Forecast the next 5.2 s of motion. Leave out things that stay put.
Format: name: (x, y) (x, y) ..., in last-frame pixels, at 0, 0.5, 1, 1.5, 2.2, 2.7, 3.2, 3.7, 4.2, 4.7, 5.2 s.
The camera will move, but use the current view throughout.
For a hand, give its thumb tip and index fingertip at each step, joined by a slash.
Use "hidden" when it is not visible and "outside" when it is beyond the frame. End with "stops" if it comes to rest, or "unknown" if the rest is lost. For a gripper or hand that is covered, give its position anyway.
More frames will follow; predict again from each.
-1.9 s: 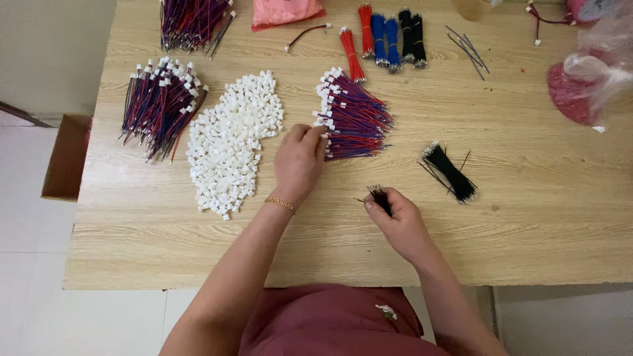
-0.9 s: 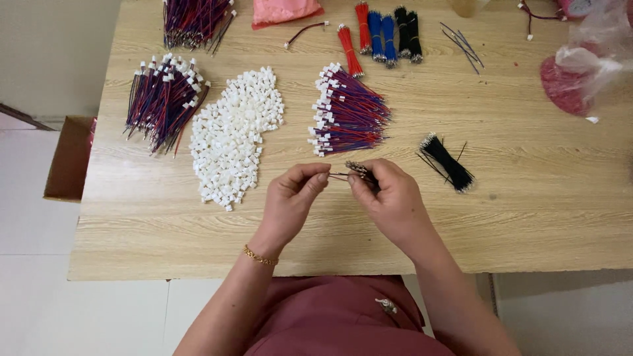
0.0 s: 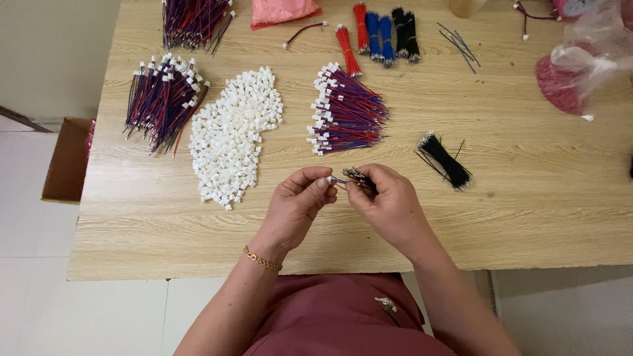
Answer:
bunch of black wires: (361, 180) (356, 182) (347, 183) (378, 147) (364, 156) (367, 161) (364, 165) (360, 168) (357, 172) stops
red-blue wires with white connector: (340, 183) (338, 185) (333, 188) (342, 197) stops
red-blue wires with white connector: hidden hidden hidden hidden hidden (346, 147) (342, 164) (340, 169) (337, 174) stops
left hand: (325, 182)/(329, 173) (328, 181)/(332, 174) (325, 184)/(328, 179) (314, 166)/(315, 153) (319, 132)/(323, 130) (326, 148)/(329, 143) (331, 164)/(335, 158) (327, 166)/(335, 164) (326, 166)/(336, 166) stops
right hand: (346, 184)/(352, 179) (341, 183)/(347, 180) (337, 183)/(341, 181) (373, 149)/(372, 154) (350, 157)/(351, 161) (349, 159)/(351, 159) (347, 169)/(349, 166) (345, 174)/(348, 176) (343, 174)/(351, 174) (345, 175)/(351, 175) (342, 177)/(345, 177)

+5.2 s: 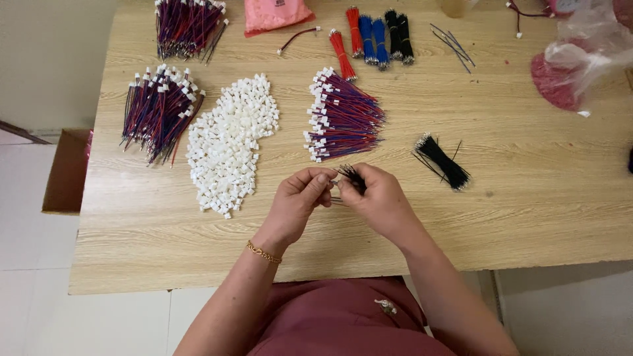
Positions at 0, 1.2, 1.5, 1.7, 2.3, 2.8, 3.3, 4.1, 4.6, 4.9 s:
bunch of black wires: (353, 178) (384, 149) (379, 156) (374, 157) (361, 169) (362, 169) (363, 171) (356, 176) (355, 178) (349, 181)
red-blue wires with white connector: hidden hidden hidden hidden (342, 166) (355, 167) (362, 162) (337, 179) (338, 180) (335, 185)
left hand: (324, 176)/(334, 175) (310, 150)/(306, 138) (311, 142)/(313, 135) (311, 139)/(313, 134) (331, 166)/(337, 157) (330, 174)/(333, 172) (329, 174)/(334, 168) (324, 173)/(332, 169) (326, 178)/(331, 172) (329, 180)/(333, 176)
right hand: (339, 183)/(343, 182) (374, 152)/(371, 146) (368, 155)/(367, 162) (359, 157)/(360, 155) (343, 169)/(344, 164) (344, 177)/(346, 173) (344, 174)/(347, 174) (341, 181)/(348, 175) (341, 182)/(347, 177) (337, 184)/(341, 181)

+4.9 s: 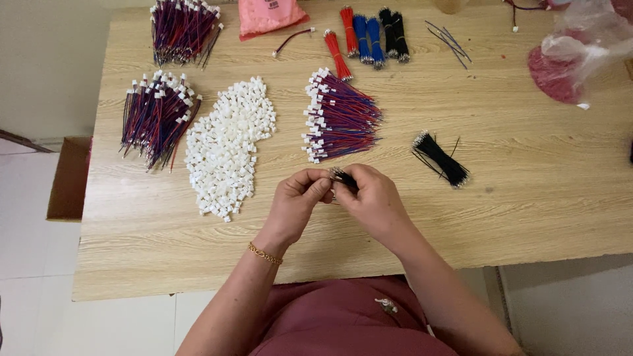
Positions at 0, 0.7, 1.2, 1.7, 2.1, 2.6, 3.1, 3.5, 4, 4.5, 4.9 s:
bunch of black wires: (345, 180) (377, 156) (368, 160) (369, 163) (364, 181) (365, 195) (375, 191) (370, 199) (365, 193) (344, 192) (416, 148)
red-blue wires with white connector: (332, 185) (345, 182) (345, 182) (345, 182) hidden hidden hidden hidden hidden hidden hidden
red-blue wires with white connector: hidden hidden hidden (347, 151) (347, 171) (341, 202) (344, 198) (342, 198) (341, 201) (328, 201) (338, 183)
left hand: (326, 180)/(330, 175) (320, 149)/(317, 138) (325, 141)/(325, 136) (324, 143)/(324, 137) (333, 173)/(337, 165) (331, 196)/(334, 187) (333, 193)/(339, 183) (328, 184)/(334, 176) (329, 190)/(334, 180) (325, 191)/(328, 184) (311, 170)/(309, 157)
right hand: (334, 184)/(338, 181) (370, 154)/(368, 159) (360, 158)/(358, 164) (362, 164)/(361, 168) (350, 176)/(345, 173) (345, 199)/(345, 193) (353, 195)/(358, 189) (351, 197)/(351, 193) (348, 194)/(350, 192) (334, 193)/(335, 190) (410, 153)/(398, 153)

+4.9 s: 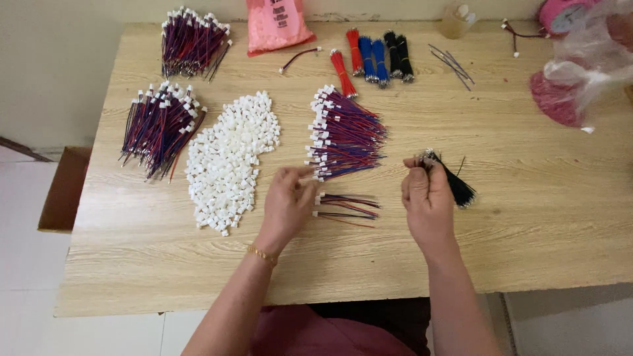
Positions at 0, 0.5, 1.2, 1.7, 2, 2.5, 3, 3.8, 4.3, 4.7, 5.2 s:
bunch of black wires: (424, 162) (366, 162) (373, 179) (367, 184) (369, 185) (361, 190) (398, 163) (369, 181) (368, 191) (375, 188) (374, 190)
red-blue wires with white connector: hidden (340, 149) (337, 154) (343, 183) (343, 185) (342, 192) (353, 196) hidden hidden hidden hidden
red-blue wires with white connector: hidden hidden hidden hidden hidden hidden hidden (332, 163) (346, 183) (348, 188) (349, 192)
left hand: (315, 183)/(313, 170) (313, 157)/(315, 150) (304, 153)/(311, 148) (323, 180)/(333, 174) (327, 181)/(336, 177) (334, 185)/(341, 181) (314, 185)/(308, 174) (306, 168)/(307, 155) (339, 187)/(342, 179) (333, 185)/(342, 179) (336, 189)/(344, 183)
right hand: (418, 167)/(406, 167) (348, 166)/(349, 163) (354, 175)/(355, 175) (354, 190)/(354, 182) (353, 187)/(356, 181) (350, 193)/(351, 184) (394, 168)/(384, 170) (365, 181)/(361, 185) (353, 194)/(352, 187) (359, 190)/(358, 189) (360, 191)/(361, 189)

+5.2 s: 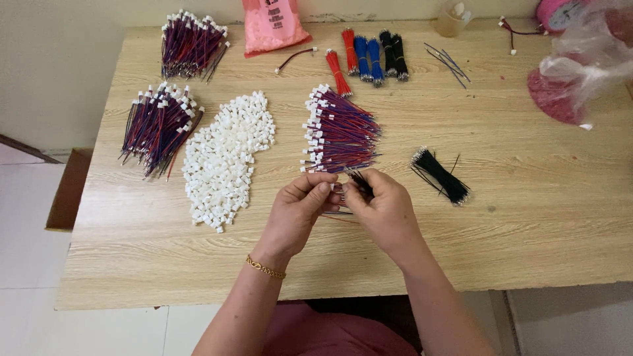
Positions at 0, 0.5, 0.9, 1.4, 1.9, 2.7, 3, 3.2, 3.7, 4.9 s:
bunch of black wires: (362, 185) (355, 179) (387, 163) (365, 176) (357, 186) (359, 187) (358, 189) (355, 190) (355, 192) (386, 167)
red-blue wires with white connector: hidden hidden hidden (331, 166) (337, 178) (354, 178) (338, 184) (335, 186) (335, 191) hidden
left hand: (326, 184)/(334, 179) (327, 189)/(332, 184) (302, 173)/(301, 161) (309, 171)/(308, 166) (321, 184)/(323, 171) (325, 187)/(328, 176) (325, 187)/(327, 174) (324, 190)/(327, 177) (324, 191)/(327, 179) (315, 178)/(313, 168)
right hand: (348, 186)/(349, 184) (351, 185)/(349, 190) (380, 165)/(372, 166) (355, 179)/(351, 180) (344, 188)/(341, 187) (347, 191)/(349, 187) (347, 190)/(347, 186) (346, 189)/(347, 185) (345, 193)/(346, 190) (383, 170)/(375, 176)

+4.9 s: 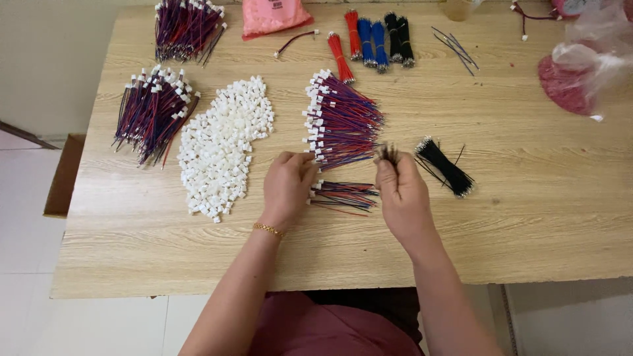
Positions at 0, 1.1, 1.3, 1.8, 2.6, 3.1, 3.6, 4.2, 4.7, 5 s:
bunch of black wires: (389, 157) (363, 179) (366, 181) (364, 183) (376, 167) (371, 177) (365, 177) (363, 184) (367, 182) (362, 178)
red-blue wires with white connector: hidden hidden hidden hidden hidden (344, 163) (339, 169) (346, 181) stops
left hand: (315, 168)/(313, 158) (333, 176)/(337, 169) (330, 177)/(337, 170) (326, 178)/(335, 171) (319, 183)/(320, 172) (322, 172)/(318, 164) (320, 171)/(319, 167) (339, 185)/(340, 176) stops
right hand: (386, 160)/(377, 167) (348, 182)/(352, 184) (349, 183)/(352, 182) (350, 185)/(351, 184) (367, 169)/(360, 170) (360, 177)/(360, 180) (356, 180)/(353, 180) (350, 186)/(346, 184) (356, 182)/(358, 181) (355, 179)/(358, 177)

